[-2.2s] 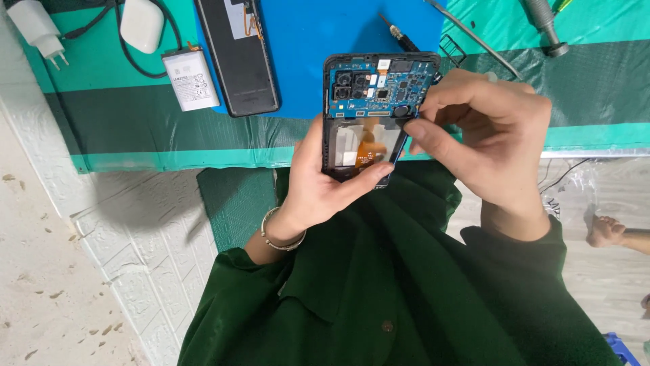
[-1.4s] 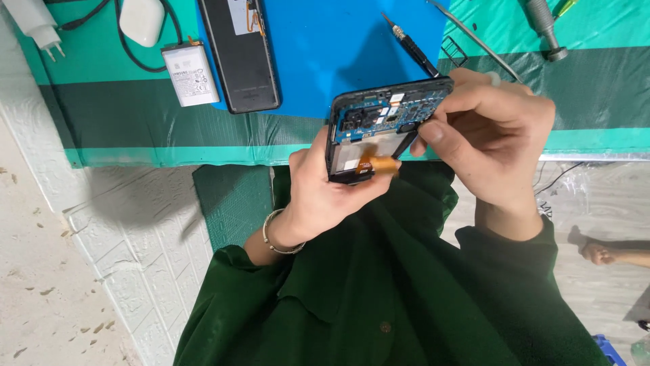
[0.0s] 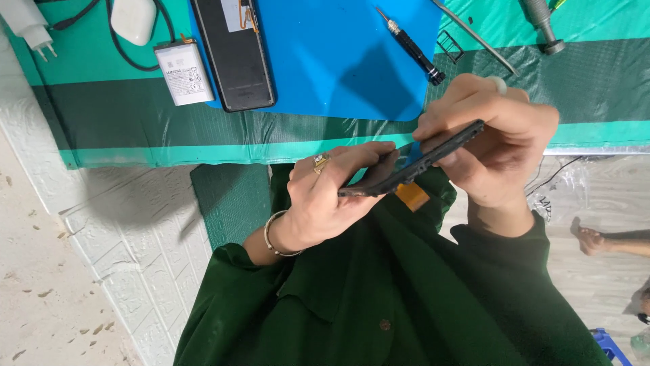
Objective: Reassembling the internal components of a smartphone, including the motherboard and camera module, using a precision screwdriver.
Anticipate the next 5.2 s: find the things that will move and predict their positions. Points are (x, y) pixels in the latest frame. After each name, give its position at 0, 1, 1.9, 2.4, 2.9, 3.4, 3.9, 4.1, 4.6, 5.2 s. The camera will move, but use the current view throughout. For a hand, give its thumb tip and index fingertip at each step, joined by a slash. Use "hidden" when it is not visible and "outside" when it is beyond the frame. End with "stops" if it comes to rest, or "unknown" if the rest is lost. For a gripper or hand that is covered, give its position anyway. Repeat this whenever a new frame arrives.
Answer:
opened smartphone with blue motherboard: (411, 168) (349, 83) (351, 87) (290, 84) (330, 104) (349, 111) (358, 114) (360, 116) (362, 113) (372, 128)
left hand: (394, 167)/(374, 156) (340, 117)/(343, 82) (347, 127)/(326, 80) (298, 113)/(283, 75) (327, 130)/(323, 100) (341, 142)/(337, 119) (342, 146)/(346, 126) (345, 148)/(345, 126) (328, 145)/(347, 123) (337, 162)/(354, 133)
right hand: (437, 144)/(427, 128) (384, 121)/(389, 114) (431, 85)/(405, 100) (411, 73)/(428, 50) (351, 115)/(363, 84) (355, 110)/(357, 95) (362, 112)/(358, 91) (366, 113)/(361, 89) (365, 108)/(361, 93) (375, 128)/(375, 113)

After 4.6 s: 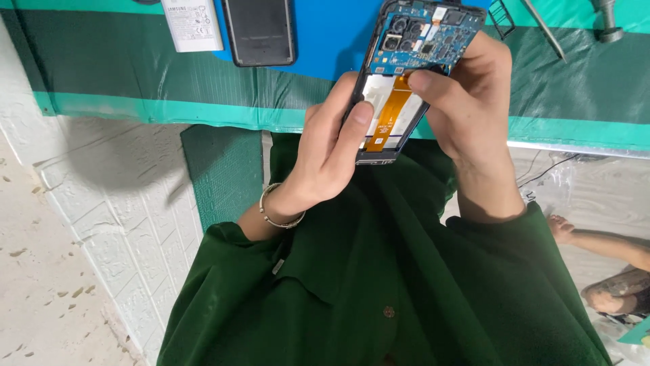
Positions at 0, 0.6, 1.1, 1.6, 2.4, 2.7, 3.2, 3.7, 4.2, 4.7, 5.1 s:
opened smartphone with blue motherboard: (408, 75) (419, 95) (418, 106) (413, 129) (420, 163) (416, 164) (400, 106) (406, 132) (395, 100) (386, 123) (378, 120)
left hand: (367, 109)/(386, 87) (377, 130)/(395, 99) (379, 139)/(389, 110) (399, 139)/(387, 127) (400, 166)/(403, 140) (402, 168)/(397, 143) (400, 110)/(391, 79) (416, 141)/(401, 122) (398, 93)/(398, 63) (400, 130)/(390, 81) (385, 116)/(378, 75)
right hand: (411, 71)/(409, 52) (422, 95)/(425, 76) (423, 110)/(422, 87) (405, 139)/(405, 120) (424, 150)/(427, 138) (420, 166)/(422, 140) (414, 101)/(419, 91) (418, 144)/(422, 114) (388, 149)/(415, 73) (379, 179)/(402, 130) (376, 171)/(396, 139)

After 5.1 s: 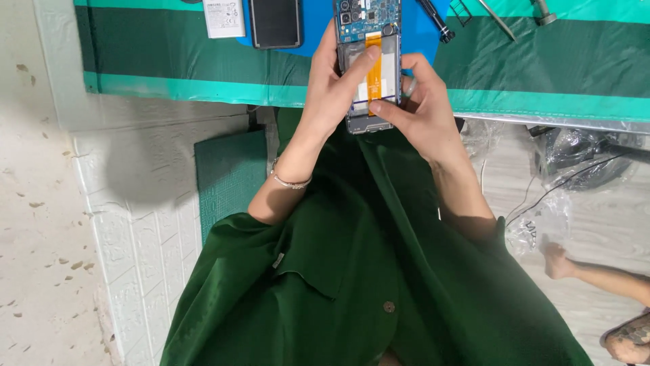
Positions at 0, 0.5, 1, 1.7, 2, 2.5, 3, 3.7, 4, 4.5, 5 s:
opened smartphone with blue motherboard: (370, 55) (376, 44) (378, 52) (343, 45) (338, 35) (344, 37) (354, 23) (363, 22) (360, 26) (358, 29) (356, 37)
left hand: (374, 48)/(368, 17) (383, 34)/(380, 6) (377, 53)/(384, 20) (342, 37)/(334, 3) (342, 28)/outside (350, 11)/outside (336, 0)/outside (351, 19)/outside (355, 25)/outside (354, 19)/outside (355, 19)/outside
right hand: (369, 103)/(384, 74) (376, 93)/(392, 63) (398, 90)/(408, 64) (381, 85)/(380, 49) (409, 59)/(403, 33) outside (398, 20)/(396, 3) (397, 27)/(392, 22) (400, 26)/(390, 17) outside outside

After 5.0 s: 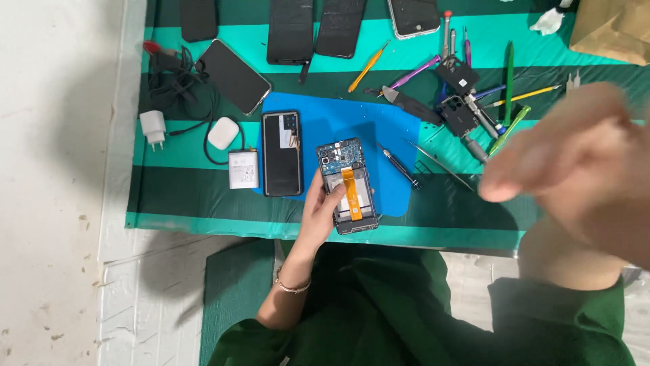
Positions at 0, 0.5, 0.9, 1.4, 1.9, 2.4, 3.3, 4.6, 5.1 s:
opened smartphone with blue motherboard: (347, 186) (344, 180) (354, 171) stops
thin metal pry tool: (444, 167) (433, 162) (424, 157) (423, 156) (424, 158) (422, 157) (420, 158) (419, 154) (426, 151)
left hand: (342, 186)/(337, 159) (348, 176)/(338, 151) (349, 158)/(333, 136) (327, 154)/(309, 128) (368, 166)/(353, 140) (317, 70)/(303, 35) (264, 66)/(219, 47) (173, 48)/(175, 73) (247, 55)/(251, 64)
right hand: (598, 201)/(560, 148) (418, 147)/(429, 138) (420, 158)/(430, 149) (418, 162)/(426, 150) (427, 158)/(436, 147) (430, 155)/(435, 138) (427, 157)/(430, 137) (426, 157)/(429, 136) (428, 157)/(433, 151)

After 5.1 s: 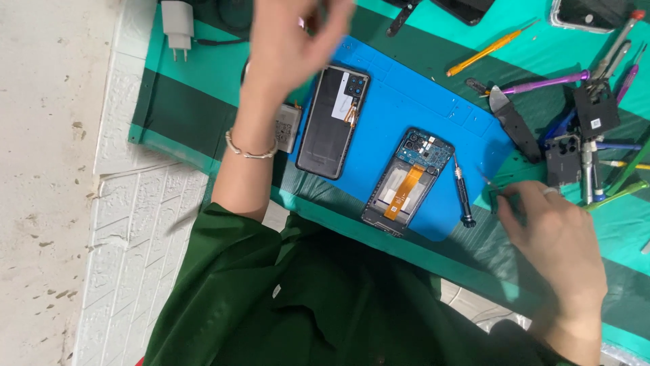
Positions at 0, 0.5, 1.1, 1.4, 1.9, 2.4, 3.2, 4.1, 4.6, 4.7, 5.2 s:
thin metal pry tool: (500, 190) (524, 178) (550, 195) stops
grey motherboard cover with camera cutouts: (564, 160) (564, 160) (564, 160) (558, 163) (591, 166) (551, 167) (476, 171) hidden hidden hidden (488, 140)
black motherboard cover with white label: (596, 109) (596, 109) hidden hidden hidden hidden hidden (488, 152) (487, 155) (489, 155) (643, 132)
left hand: (347, 3)/(347, 16) (437, 149)/(438, 114) (429, 173)/(450, 136) (436, 169)/(452, 133) (422, 166)/(440, 133) (456, 144)/(460, 126) (456, 151)/(466, 145) (465, 138)/(486, 122) (466, 150)/(484, 129) (467, 150)/(487, 129) (460, 133)/(478, 108)
right hand: (501, 204)/(510, 198) (513, 197)/(523, 197) (558, 198)/(593, 185) (541, 183)/(579, 169) (607, 183)/(606, 179) (582, 182)/(571, 190) (466, 209)/(503, 167) (492, 183)/(538, 146) (488, 189)/(534, 149) (490, 190)/(533, 149) (624, 154)/outside

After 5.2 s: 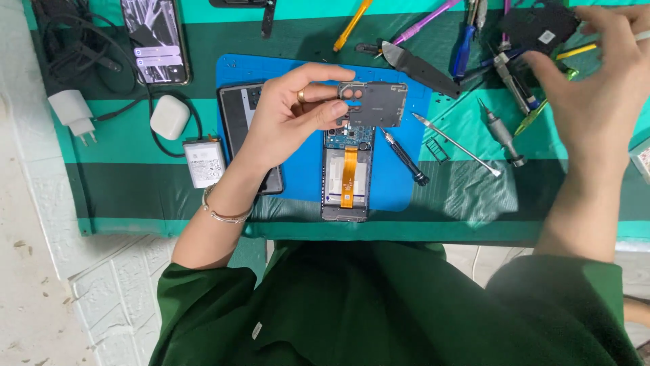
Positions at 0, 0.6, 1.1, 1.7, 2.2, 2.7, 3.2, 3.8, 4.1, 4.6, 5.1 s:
opened smartphone with blue motherboard: (347, 166) (347, 166) (347, 166) (346, 167) (355, 131) (353, 122) stops
grey motherboard cover with camera cutouts: (373, 104) (350, 106) (370, 114) (396, 116) (416, 105) (472, 59) (432, 88) (432, 87) (436, 81) (458, 74) (441, 97)
left hand: (343, 108)/(350, 78) (328, 108)/(334, 84) (327, 116)/(326, 86) (333, 156)/(327, 113) (351, 122)/(357, 98) (345, 112)/(344, 69) (336, 116)/(333, 63) (340, 121)/(338, 70) (338, 117)/(334, 65) stops
right hand: (531, 55)/(576, 15) (379, 149)/(393, 88) (380, 143)/(396, 93) (404, 143)/(424, 93) (428, 134)/(450, 82) (468, 102)/(515, 39) (443, 124)/(462, 64) (446, 124)/(465, 64) (446, 115)/(470, 57) (456, 114)/(499, 51) (446, 126)/(482, 79)

